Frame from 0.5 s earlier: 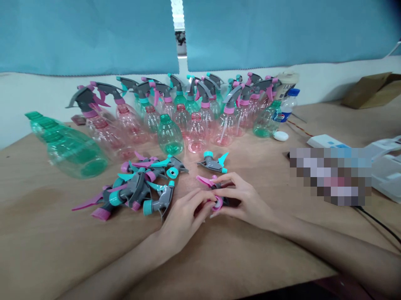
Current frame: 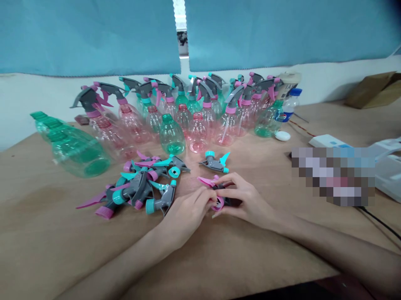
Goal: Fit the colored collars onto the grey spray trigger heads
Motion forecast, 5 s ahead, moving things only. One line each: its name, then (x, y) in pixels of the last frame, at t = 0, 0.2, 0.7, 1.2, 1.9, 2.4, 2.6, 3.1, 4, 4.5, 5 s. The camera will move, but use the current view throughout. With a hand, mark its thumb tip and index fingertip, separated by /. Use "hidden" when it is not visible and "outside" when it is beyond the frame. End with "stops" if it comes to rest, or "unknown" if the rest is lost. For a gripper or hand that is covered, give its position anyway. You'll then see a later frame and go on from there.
grey spray trigger head with pink collar: (222, 198) (222, 199) (221, 196) (222, 195) (221, 199) (222, 213) (220, 209) (226, 191) (226, 198) (225, 206) (221, 210)
small white gasket disc: (217, 202) (216, 202) (214, 202) (207, 202) (206, 203) (214, 217) (209, 226) (197, 249) (223, 206) (223, 214) (218, 215)
left hand: (212, 203)/(214, 205) (207, 204)/(210, 208) (210, 200)/(211, 204) (218, 204)/(215, 205) (205, 197)/(206, 189) (215, 208)/(211, 205) (217, 218)/(220, 212) (204, 243)/(198, 222) (217, 211)/(227, 205) (212, 221)/(227, 210) (206, 223)/(214, 226)
right hand: (217, 215)/(210, 199) (216, 214)/(210, 198) (218, 207)/(211, 192) (217, 206)/(211, 192) (218, 212)/(212, 194) (216, 233)/(209, 206) (218, 225)/(210, 203) (222, 206)/(219, 188) (221, 214)/(216, 194) (219, 225)/(213, 204) (219, 234)/(211, 207)

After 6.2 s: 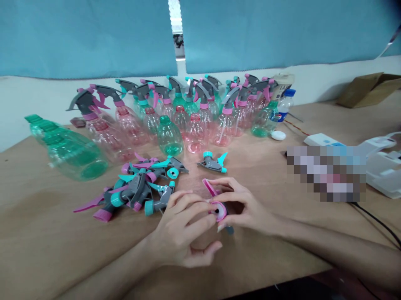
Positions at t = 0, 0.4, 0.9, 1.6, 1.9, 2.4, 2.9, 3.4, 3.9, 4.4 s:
grey spray trigger head with pink collar: (220, 209) (222, 212) (221, 208) (219, 208) (219, 201) (204, 171) (160, 181) stops
small white gasket disc: (219, 212) hidden hidden hidden (217, 203) (198, 171) hidden hidden hidden hidden
left hand: (217, 240)/(220, 223) (220, 238)/(221, 228) (216, 233)/(222, 220) (223, 236)/(226, 218) (217, 223)/(217, 203) (220, 243)/(210, 249) (221, 240)/(213, 240) (211, 223)/(213, 214) (197, 202)/(196, 185) (201, 204)/(202, 190)
right hand: (216, 232)/(208, 206) (217, 235)/(209, 211) (218, 229)/(208, 206) (217, 225)/(209, 206) (217, 217)/(210, 199) (193, 177)/(192, 171) (151, 208)/(151, 184) (197, 179)/(196, 166) (204, 172)/(208, 162) (203, 183)/(205, 173)

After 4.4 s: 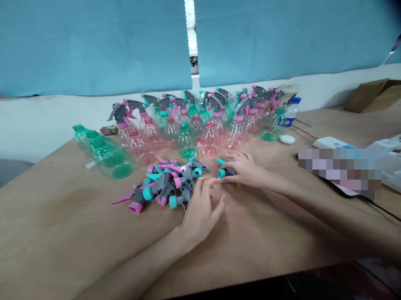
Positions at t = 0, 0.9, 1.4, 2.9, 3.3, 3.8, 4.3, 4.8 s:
grey spray trigger head with teal collar: (227, 172) (226, 184) (224, 188) (227, 189) (226, 190) (226, 193) (227, 196) (228, 189)
small white gasket disc: hidden (226, 184) (224, 188) (227, 188) hidden hidden hidden (226, 193)
left hand: (221, 197)/(221, 184) (223, 196)/(225, 184) (222, 194)/(225, 186) (224, 190)/(228, 187) (225, 192)/(227, 191) (222, 191)/(224, 194) (220, 194)/(223, 196) (217, 195)/(224, 197)
right hand: (219, 181)/(220, 173) (227, 191)/(221, 182) (225, 194)/(219, 184) (225, 193)/(228, 186) (224, 195)/(228, 188) (222, 199)/(225, 190) (223, 200)/(223, 192) (227, 192)/(227, 184)

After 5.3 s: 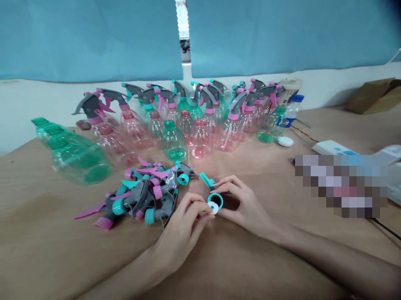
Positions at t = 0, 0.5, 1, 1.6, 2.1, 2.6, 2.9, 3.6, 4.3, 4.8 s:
left hand: (205, 213)/(211, 216) (210, 213)/(210, 213) (206, 208)/(207, 211) (214, 221)/(218, 214) (217, 222)/(220, 216) (217, 226)/(221, 220) (221, 224)/(220, 214) (215, 219)/(215, 202) (218, 222)/(218, 203) (212, 217)/(208, 207)
right hand: (213, 207)/(213, 198) (213, 208)/(213, 199) (211, 219)/(207, 204) (214, 213)/(209, 201) (213, 214)/(209, 202) (213, 215)/(209, 203) (214, 215)/(210, 203) (213, 210)/(210, 198) stops

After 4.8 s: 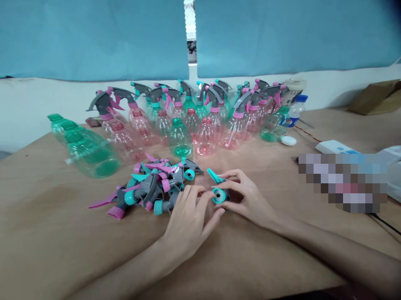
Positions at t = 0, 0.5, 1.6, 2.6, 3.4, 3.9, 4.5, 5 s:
grey spray trigger head with teal collar: (220, 194) (210, 174) (184, 165) hidden (199, 163) stops
grey spray trigger head with teal collar: (143, 189) (143, 189) (144, 191) (205, 178) (231, 195) (228, 187) (226, 191) (225, 191)
small white gasket disc: (219, 196) (208, 175) hidden hidden hidden hidden hidden hidden
small white gasket disc: hidden hidden hidden (204, 178) (230, 196) (228, 189) (226, 194) (224, 193)
left hand: (218, 209)/(215, 199) (194, 203)/(197, 198) (139, 204)/(144, 188) (200, 183)/(212, 174) (219, 198)/(225, 195) (221, 201)/(226, 188) (222, 203)/(228, 192) (224, 202)/(225, 192)
right hand: (220, 202)/(215, 191) (206, 183)/(206, 175) (173, 207)/(165, 180) (210, 201)/(205, 175) (230, 202)/(227, 192) (227, 196)/(224, 184) (226, 198)/(220, 186) (226, 198)/(218, 185)

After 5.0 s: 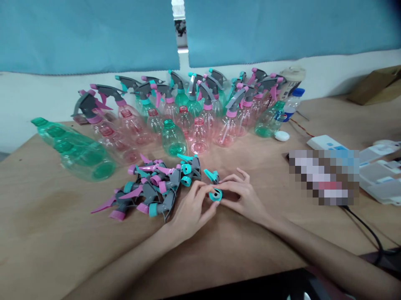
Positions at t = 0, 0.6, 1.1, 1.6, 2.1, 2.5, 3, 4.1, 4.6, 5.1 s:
left hand: (215, 203)/(216, 194) (215, 201)/(216, 201) (211, 198)/(211, 201) (209, 195)/(209, 195) (212, 198)/(213, 198) (217, 208)/(221, 201) (217, 208)/(223, 200) (217, 209)/(221, 202) (217, 208)/(222, 200) (214, 204)/(218, 199)

